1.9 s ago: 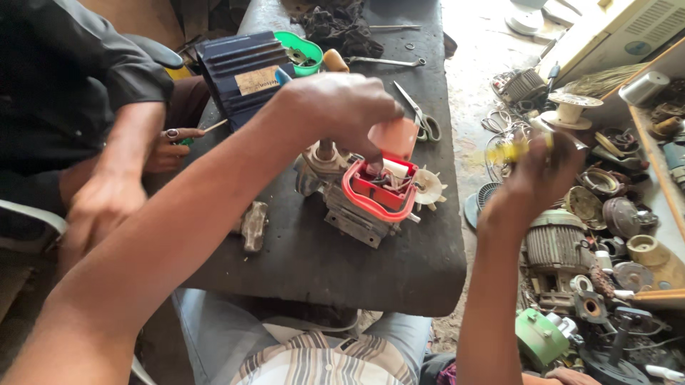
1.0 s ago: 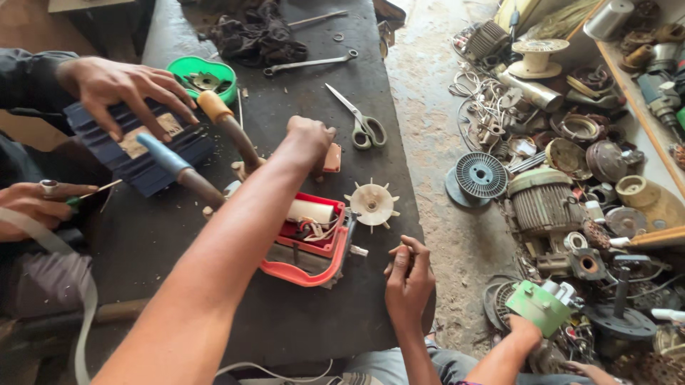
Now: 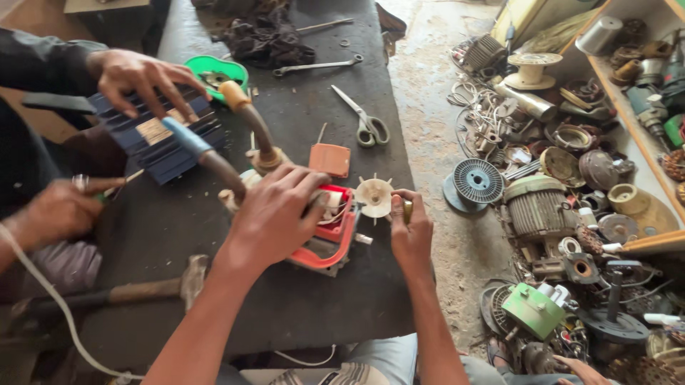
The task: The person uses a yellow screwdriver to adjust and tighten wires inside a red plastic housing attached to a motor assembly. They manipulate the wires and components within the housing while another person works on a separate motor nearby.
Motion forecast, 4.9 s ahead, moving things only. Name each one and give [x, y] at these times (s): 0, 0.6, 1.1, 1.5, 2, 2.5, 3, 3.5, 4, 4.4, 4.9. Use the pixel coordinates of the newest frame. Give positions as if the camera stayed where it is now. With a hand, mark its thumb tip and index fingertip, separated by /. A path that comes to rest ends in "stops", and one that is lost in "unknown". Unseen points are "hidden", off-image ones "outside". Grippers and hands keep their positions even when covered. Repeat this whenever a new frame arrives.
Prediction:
yellow screwdriver: [408, 210] [396, 220] [392, 221] [390, 222] [394, 223] [408, 221] [429, 203] [440, 173] [420, 132] [429, 143] [427, 201]
white cylindrical capacitor: [330, 199] [330, 199] [330, 199] [330, 199] [313, 176] [322, 175] [413, 189] [415, 168] [396, 140] [400, 152] [396, 198]
black cable with wire ends: [322, 210] [322, 210] [322, 210] [322, 210] [322, 210] [322, 210] [323, 212] [324, 213] [328, 210] [319, 204] [309, 174]
left hand: [324, 197]/[324, 180] [307, 273]/[306, 244] [290, 214]/[303, 198] [294, 189]/[300, 189] [295, 192]/[309, 156] [330, 204]/[327, 156] [340, 196]/[333, 182] [332, 220]/[325, 207] [332, 214]/[324, 208] [320, 207]/[312, 200] [305, 179]/[309, 160]
right hand: [398, 199]/[397, 196] [389, 218]/[396, 213] [387, 220]/[393, 214] [386, 221]/[392, 215] [388, 221]/[393, 215] [394, 215]/[396, 209] [410, 182]/[417, 175] [434, 152]/[406, 165] [402, 119]/[394, 131] [407, 126]/[407, 138] [410, 181]/[409, 196]

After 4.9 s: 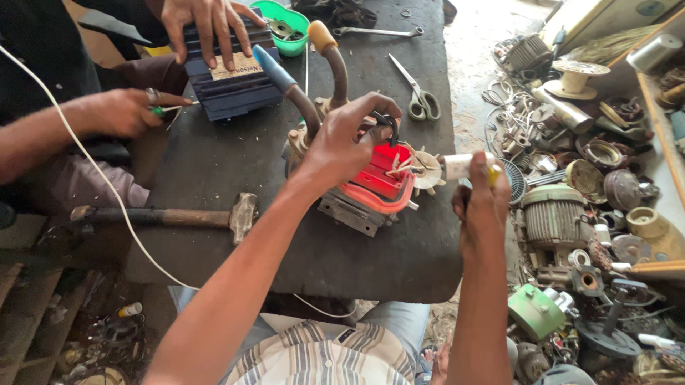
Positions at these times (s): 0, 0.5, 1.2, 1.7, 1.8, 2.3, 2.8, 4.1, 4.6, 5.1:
yellow screwdriver: [493, 174] [458, 203] [448, 206] [444, 208] [445, 207] [464, 166] [439, 138] [435, 165] [440, 168] [426, 180]
white cylindrical capacitor: [464, 166] [432, 196] [423, 202] [420, 204] [421, 203] stops
black cable with wire ends: [386, 127] [388, 125] [401, 138] [404, 146] [405, 143] [405, 137] [415, 129] hidden [399, 153] [366, 158]
left hand: [383, 131]/[392, 112] [383, 125]/[389, 107] [389, 123]/[403, 119] [392, 151]/[409, 130] [391, 147]/[405, 129] [388, 139]/[394, 125] [384, 145]/[402, 127] [409, 115]/[401, 112] [397, 141]/[403, 129] [360, 146]/[362, 124]
right hand: [482, 151]/[474, 168] [437, 195]/[440, 193] [422, 197]/[433, 189] [422, 200]/[431, 190] [422, 198]/[431, 189] [441, 151]/[446, 144] [424, 134]/[431, 132] [414, 166]/[410, 147] [416, 161]/[423, 142] [404, 167]/[402, 157]

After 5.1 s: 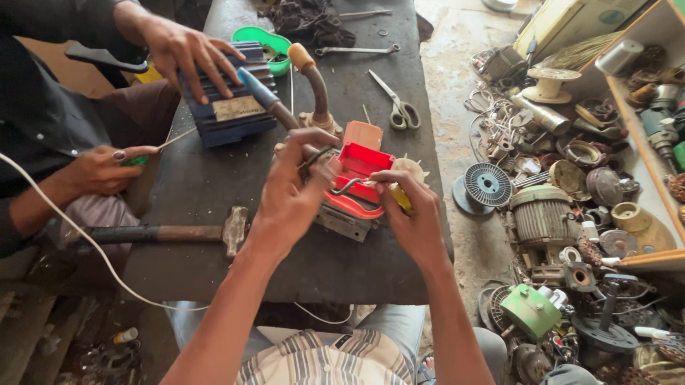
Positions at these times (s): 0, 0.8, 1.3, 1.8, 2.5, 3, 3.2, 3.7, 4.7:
yellow screwdriver: [399, 197] [390, 202] [382, 209] [384, 209] [378, 223] [403, 209] [392, 205] [387, 205] [403, 189]
black cable with wire ends: [337, 180] [350, 185] [348, 184] [352, 183] [360, 190] [360, 186] [358, 188] [359, 190] [360, 194]
left hand: [332, 168]/[333, 148] [350, 195]/[361, 177] [352, 196]/[357, 179] [353, 190]/[356, 173] [366, 193]/[364, 181] [365, 192]/[363, 177] [364, 191]/[363, 177] [380, 210]/[368, 161] [367, 200]/[358, 183]
right hand: [377, 185]/[375, 176] [367, 191]/[368, 178] [367, 195]/[365, 188] [369, 194]/[377, 174] [370, 200]/[388, 201] [379, 186]/[388, 177] [372, 190]/[378, 176] [369, 182]/[380, 167] [378, 194]/[373, 186]

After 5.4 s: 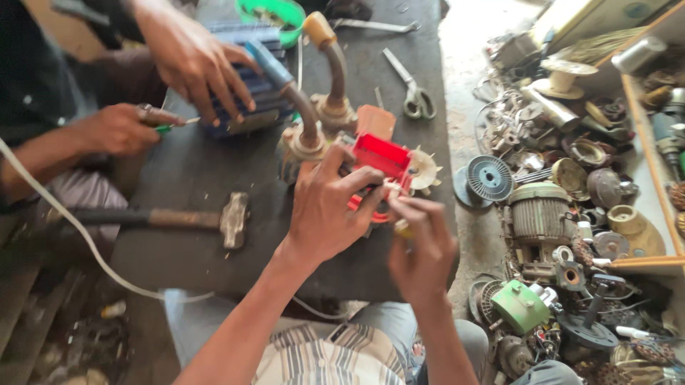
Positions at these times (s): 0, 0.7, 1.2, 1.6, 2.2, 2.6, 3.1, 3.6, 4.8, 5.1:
yellow screwdriver: [404, 230] [407, 202] [396, 202] [426, 196] [439, 216] [404, 271] [407, 220] [405, 202] [441, 182] [445, 202]
right hand: [403, 218]/[400, 200] [389, 205]/[389, 179] [387, 198]/[397, 164] [390, 199]/[391, 170] [402, 198]/[411, 202] [389, 234]/[392, 230] [400, 210]/[387, 171] [390, 192]/[397, 184] [403, 169]/[400, 161] [409, 183]/[411, 177]

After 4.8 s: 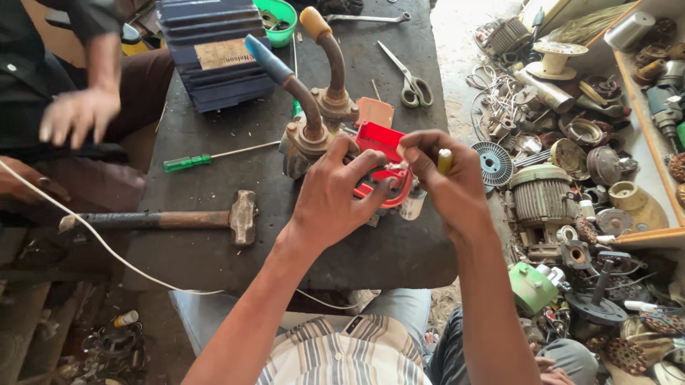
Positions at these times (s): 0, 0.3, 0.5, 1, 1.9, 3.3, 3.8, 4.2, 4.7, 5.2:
yellow screwdriver: [444, 161] [450, 180] [430, 232] [429, 184] [418, 191] [442, 217] [457, 237] [416, 188] [405, 182] [448, 171]
right hand: [406, 152]/[402, 145] [413, 165]/[414, 158] [401, 204]/[400, 200] [402, 166]/[402, 150] [394, 168]/[400, 150] [418, 198]/[422, 198] [422, 207]/[430, 198] [389, 179]/[392, 154] [389, 169]/[394, 146] [412, 157]/[406, 150]

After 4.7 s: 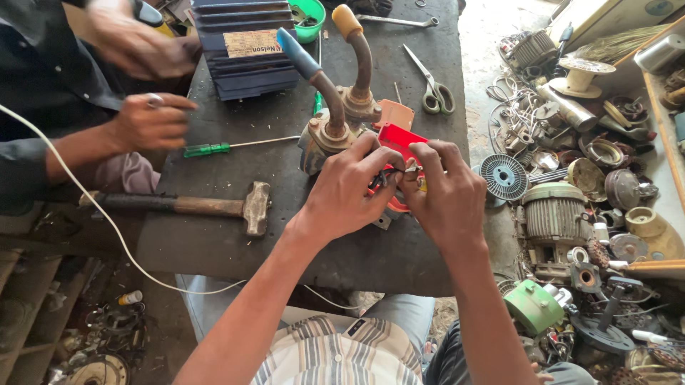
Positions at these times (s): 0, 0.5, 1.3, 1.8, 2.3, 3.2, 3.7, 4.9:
yellow screwdriver: [422, 184] [468, 177] [449, 168] [445, 174] [624, 167] [497, 211] [511, 211] [444, 204]
white cylindrical capacitor: [425, 206] [425, 206] [425, 206] [425, 206] [425, 206] [425, 206] [425, 206] [421, 232]
black cable with wire ends: [389, 175] [395, 173] [398, 169] [394, 169] [391, 173] [393, 171] [395, 165] [403, 167]
left hand: [395, 180]/[398, 163] [395, 183]/[396, 159] [402, 173]/[396, 161] [400, 174]/[396, 158] [398, 176]/[393, 163] [395, 181]/[393, 163] [400, 170]/[400, 152] [405, 168]/[413, 155]
right hand: [407, 170]/[415, 146] [432, 159]/[426, 151] [418, 172]/[405, 158] [432, 163]/[429, 153] [596, 129]/[596, 132] [472, 195]/[483, 206] [484, 201]/[493, 210] [428, 183]/[438, 180]

